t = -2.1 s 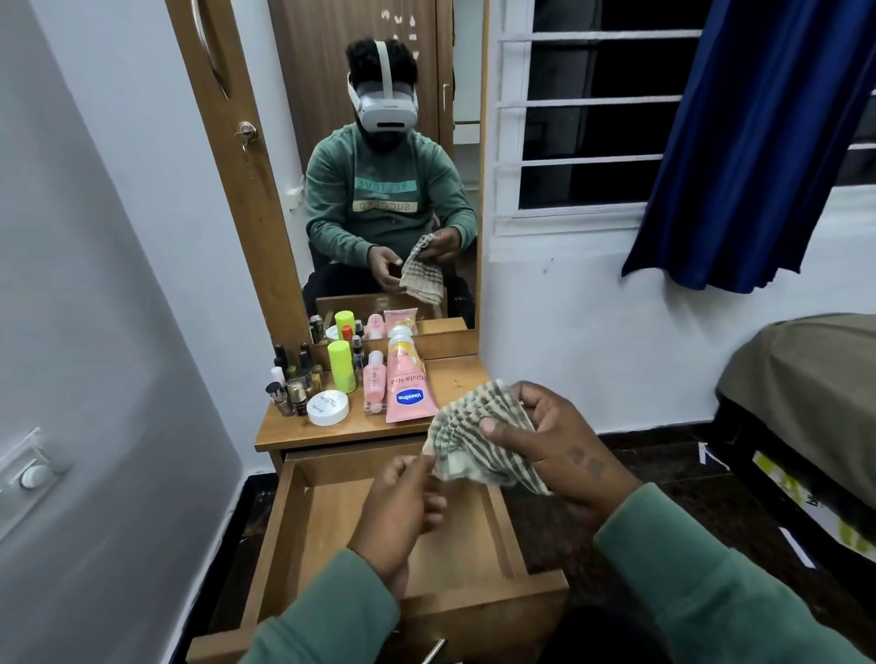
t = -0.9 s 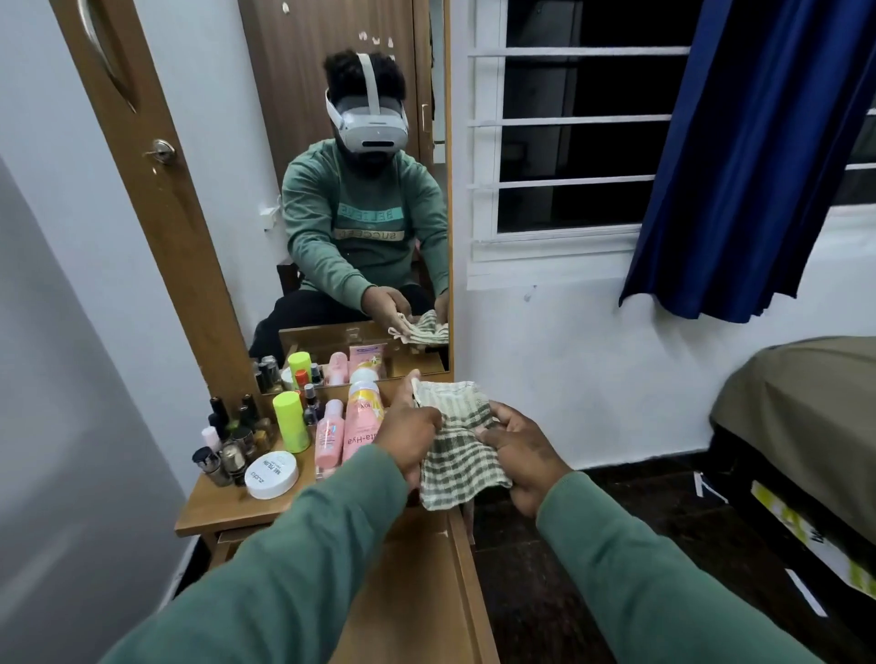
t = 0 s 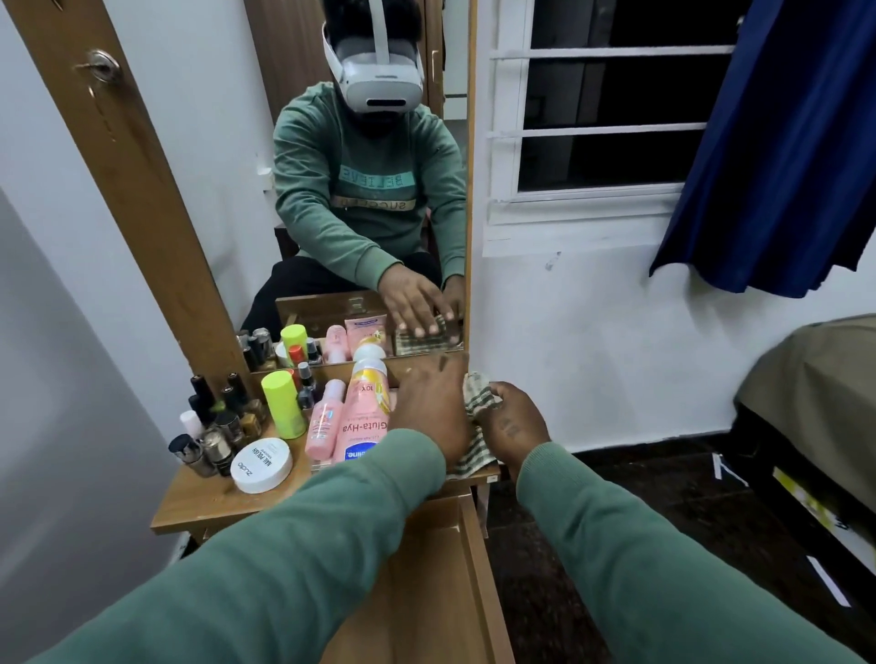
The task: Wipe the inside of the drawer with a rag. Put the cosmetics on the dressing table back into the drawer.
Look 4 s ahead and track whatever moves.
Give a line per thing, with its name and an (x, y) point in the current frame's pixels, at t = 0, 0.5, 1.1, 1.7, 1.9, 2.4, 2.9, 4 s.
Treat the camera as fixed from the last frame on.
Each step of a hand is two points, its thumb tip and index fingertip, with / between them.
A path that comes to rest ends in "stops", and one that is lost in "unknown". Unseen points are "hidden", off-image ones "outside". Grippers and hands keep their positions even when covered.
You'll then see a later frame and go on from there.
green checked rag: (476, 424) (451, 399) (430, 399) (405, 451) stops
left hand: (446, 406)/(461, 355) (477, 430)/(458, 390) (485, 452)/(474, 389) (403, 469)/(393, 405) (308, 471)/(314, 414) (133, 367)/(163, 357) (175, 383)/(204, 378) (125, 445)/(166, 433)
right hand: (483, 415)/(472, 401) (497, 419)/(484, 388) (492, 410)/(486, 392) (411, 426)/(396, 403) (329, 423)/(309, 404) (225, 366)/(210, 371) (235, 374)/(215, 375) (209, 434)/(186, 434)

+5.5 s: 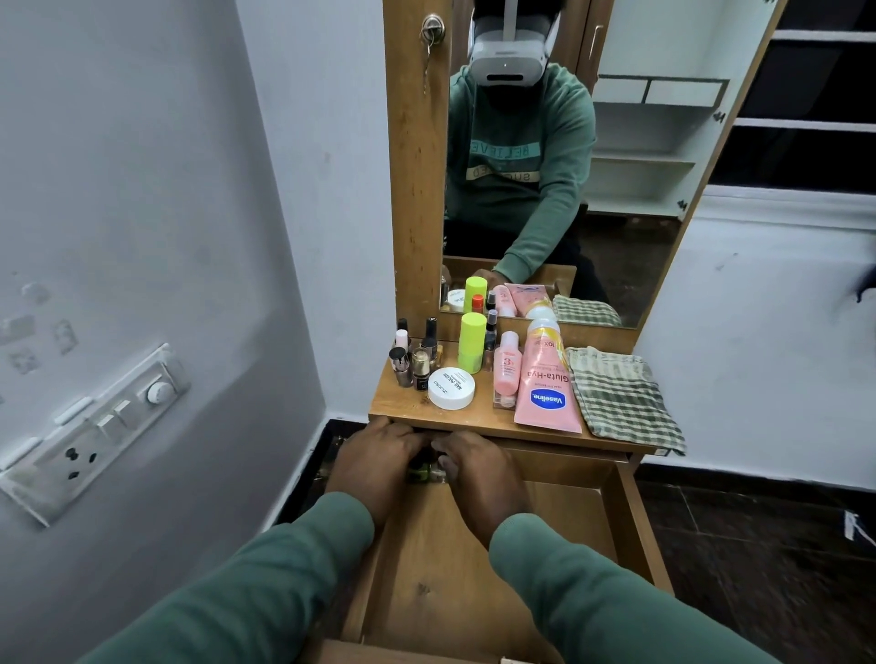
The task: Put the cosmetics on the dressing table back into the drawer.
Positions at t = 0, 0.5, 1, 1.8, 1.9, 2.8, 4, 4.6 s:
pale blue nail polish bottle: hidden hidden hidden hidden hidden (408, 308) (417, 488) (416, 483)
yellow nail polish bottle: (430, 345) (430, 345) (430, 345) (430, 345) (430, 345) (441, 302) (442, 487) (439, 483)
left hand: (408, 458)/(430, 440) (403, 465)/(422, 442) (404, 474)/(418, 446) (398, 311)/(407, 307) (397, 317)/(407, 314) (393, 275)/(407, 265) (411, 483)/(415, 480) (414, 480)/(419, 473)
right hand: (445, 455)/(432, 437) (452, 463)/(435, 435) (452, 473)/(440, 443) (438, 309)/(420, 306) (439, 312)/(420, 311) (447, 258)/(436, 247) (448, 473)/(433, 458) (444, 463)/(431, 443)

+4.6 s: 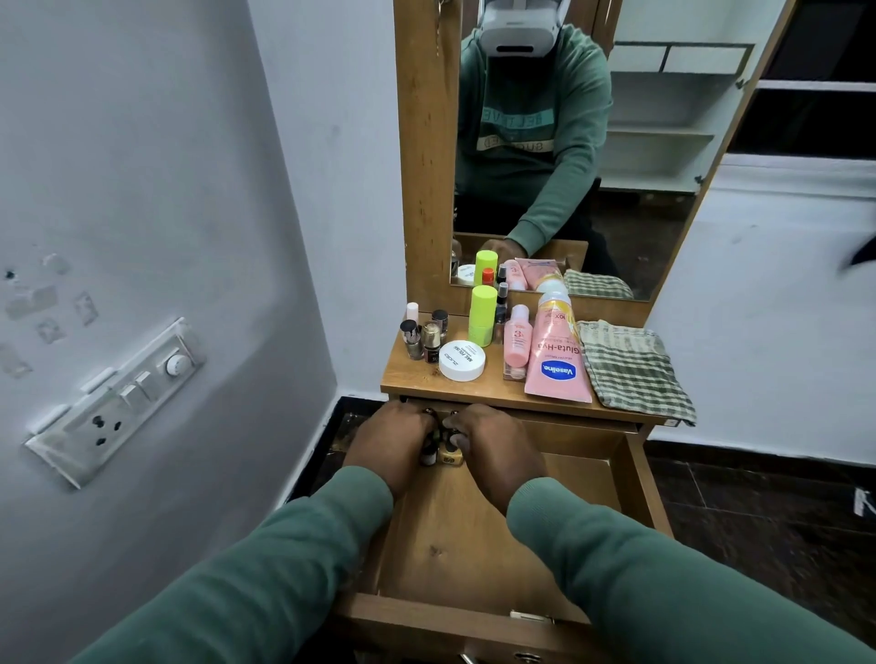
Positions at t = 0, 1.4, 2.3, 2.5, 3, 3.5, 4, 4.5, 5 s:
dark nail polish with white cap: (412, 314) (410, 309) (426, 378) (424, 446) (427, 462) stops
pink nail polish with black cap: (439, 323) (437, 320) (465, 387) (466, 443) (453, 464) stops
left hand: (426, 449)/(431, 443) (408, 310)/(412, 304) (421, 362)/(431, 354) (407, 420)/(422, 424) (418, 454)/(428, 459) (424, 447)/(429, 456) (419, 446)/(434, 440) (433, 447)/(430, 435) (419, 341)/(402, 291)
right hand: (456, 432)/(443, 413) (452, 310)/(433, 304) (473, 379)/(466, 362) (469, 437)/(465, 419) (452, 458)/(452, 445) (444, 457)/(446, 447) (444, 452)/(445, 444) (446, 453)/(444, 426) (436, 337)/(426, 295)

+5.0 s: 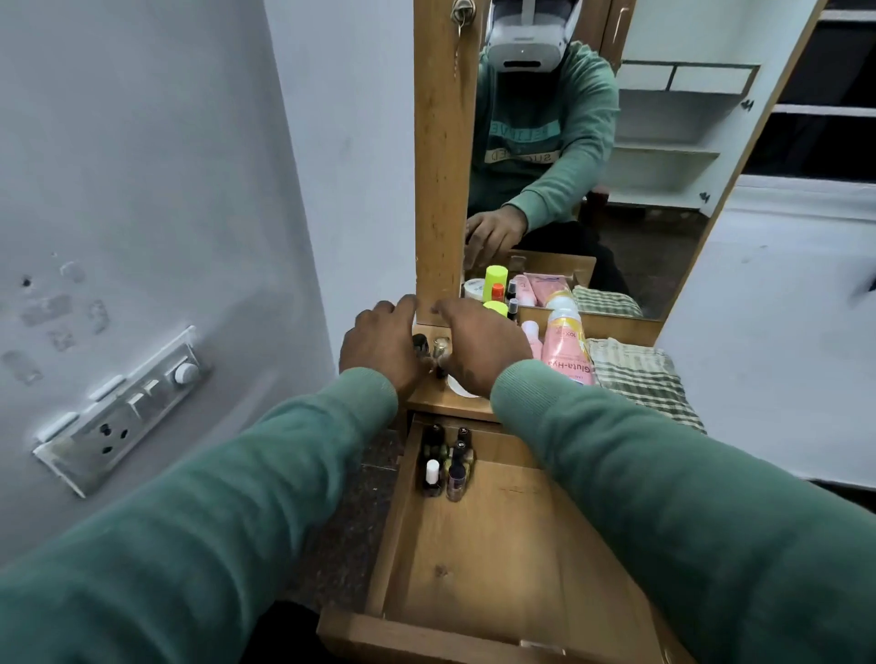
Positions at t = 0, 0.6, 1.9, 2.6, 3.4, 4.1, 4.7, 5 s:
glitter nail polish with silver cap: (420, 345) (405, 343) (441, 500) (435, 494) (434, 501) stops
dark nail polish with gold cap: (442, 355) (431, 343) (477, 500) (468, 498) (454, 500) stops
left hand: (428, 356)/(413, 305) (412, 352)/(391, 340) (433, 498)/(441, 479) (432, 503)/(445, 486) (439, 481)/(435, 471) (438, 491)/(434, 466) (441, 525)/(431, 473) (442, 524)/(428, 477)
right hand: (447, 353)/(437, 310) (432, 353)/(446, 337) (473, 524)/(462, 495) (467, 511)/(448, 486) (450, 505)/(445, 476) (453, 509)/(457, 485) (476, 520)/(475, 477) (490, 513)/(488, 492)

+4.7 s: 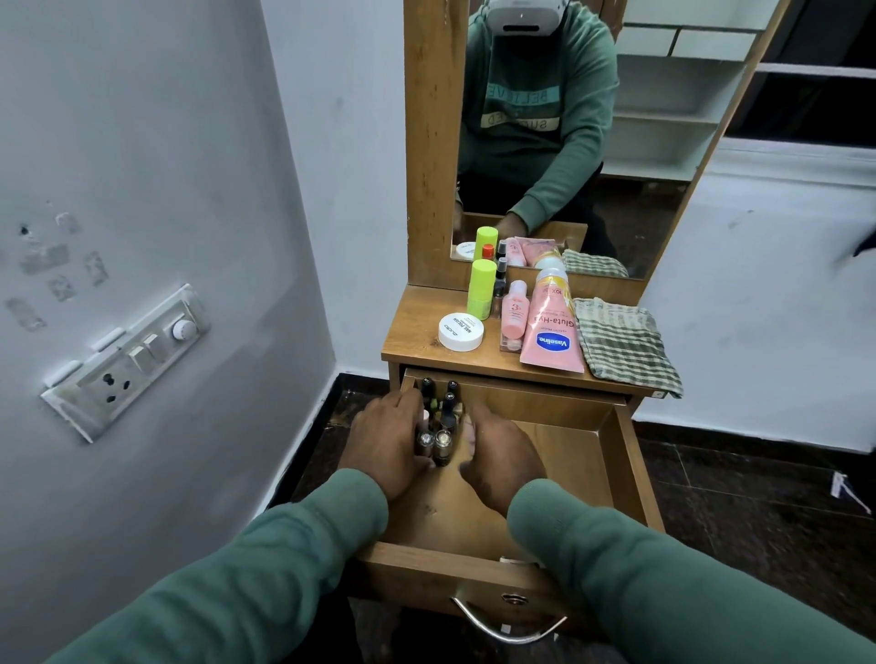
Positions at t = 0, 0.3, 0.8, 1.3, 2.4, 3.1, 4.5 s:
round white jar: (460, 331) (460, 331) (460, 331) (455, 329) (422, 516) (420, 526) (414, 522)
left hand: (431, 467)/(422, 419) (431, 464)/(419, 421) (456, 382)/(439, 360) (471, 347)/(445, 319) (419, 515)/(433, 490) (425, 494)/(431, 491) (497, 281)/(492, 252)
right hand: (464, 463)/(463, 424) (476, 455)/(475, 435) (482, 384)/(482, 369) (462, 352)/(468, 331) (431, 509)/(438, 494) (426, 518)/(436, 512) (514, 266)/(498, 250)

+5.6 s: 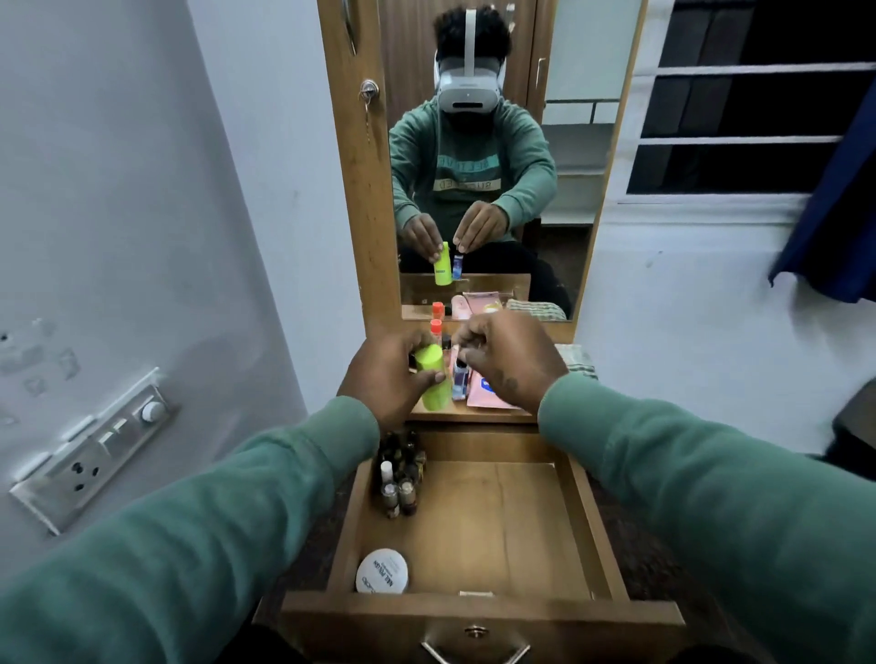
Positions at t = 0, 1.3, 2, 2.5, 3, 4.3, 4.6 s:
neon green bottle: (433, 376) (445, 455) stops
small blue bottle with black cap: (461, 379) (460, 467) (460, 464) (460, 464) (460, 464) hidden hidden
small clear bottle with black cap: hidden (448, 347) (448, 347) (444, 343) (440, 338) (465, 484) (464, 480)
left hand: (441, 373)/(434, 342) (448, 441)/(443, 427) (437, 407)/(444, 397) (434, 329)/(444, 311) (418, 323)/(428, 304) (441, 477)/(445, 469) (449, 466)/(441, 448)
right hand: (464, 353)/(455, 352) (464, 445)/(456, 442) (454, 412)/(450, 402) (450, 344)/(449, 339) (443, 337)/(441, 327) (469, 483)/(463, 467) (466, 480)/(460, 465)

